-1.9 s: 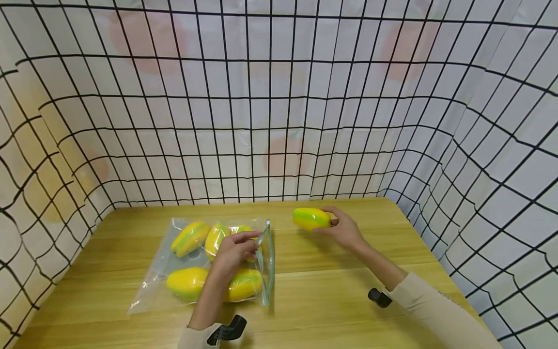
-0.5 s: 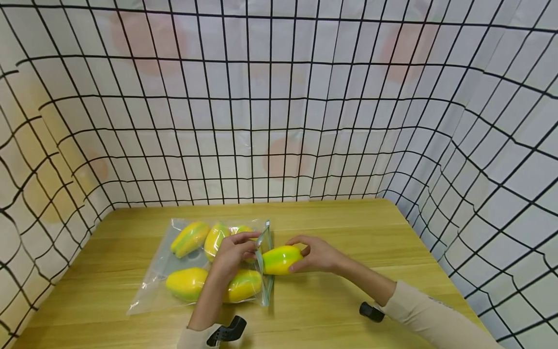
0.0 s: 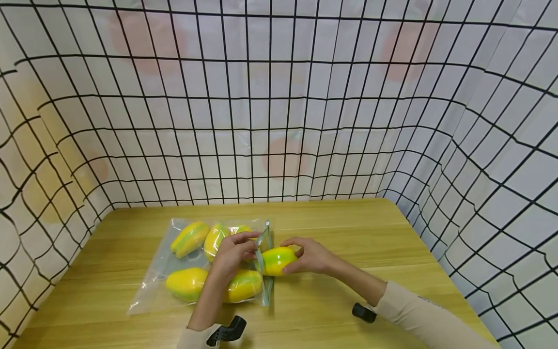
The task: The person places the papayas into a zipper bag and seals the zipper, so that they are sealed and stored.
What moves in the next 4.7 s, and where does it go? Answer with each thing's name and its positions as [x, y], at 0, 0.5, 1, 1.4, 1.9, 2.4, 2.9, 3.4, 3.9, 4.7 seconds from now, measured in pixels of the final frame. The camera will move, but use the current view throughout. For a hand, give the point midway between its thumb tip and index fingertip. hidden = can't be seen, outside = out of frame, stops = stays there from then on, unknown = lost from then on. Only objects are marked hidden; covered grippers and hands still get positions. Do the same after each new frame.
yellow-green papaya: [276, 261] [269, 262] [266, 262] [262, 261] [260, 261] [259, 260] [255, 261] [261, 260] [275, 267] [267, 270]
right hand: [286, 258] [279, 259] [276, 258] [276, 258] [274, 257] [272, 256] [268, 256] [274, 255] [289, 258] [282, 264]

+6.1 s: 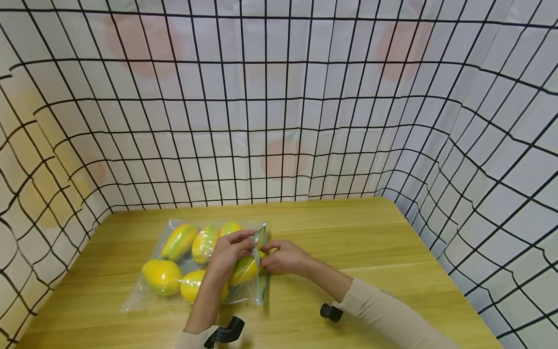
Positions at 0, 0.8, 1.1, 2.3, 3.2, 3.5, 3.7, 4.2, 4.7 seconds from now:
left hand: [260, 236] [265, 232] [266, 233] [270, 228] [271, 206] [270, 209] [270, 213] stops
right hand: [263, 257] [265, 249] [265, 249] [284, 240] [276, 222] [272, 221] stops

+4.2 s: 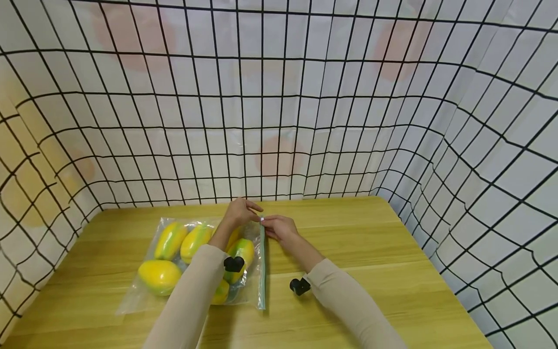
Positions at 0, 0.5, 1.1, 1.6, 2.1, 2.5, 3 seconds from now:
left hand: [265, 214] [265, 216] [263, 214] [261, 211] [258, 210] [257, 207] [255, 204]
right hand: [266, 220] [265, 219] [265, 220] [265, 226] [265, 243] [268, 258] [273, 278]

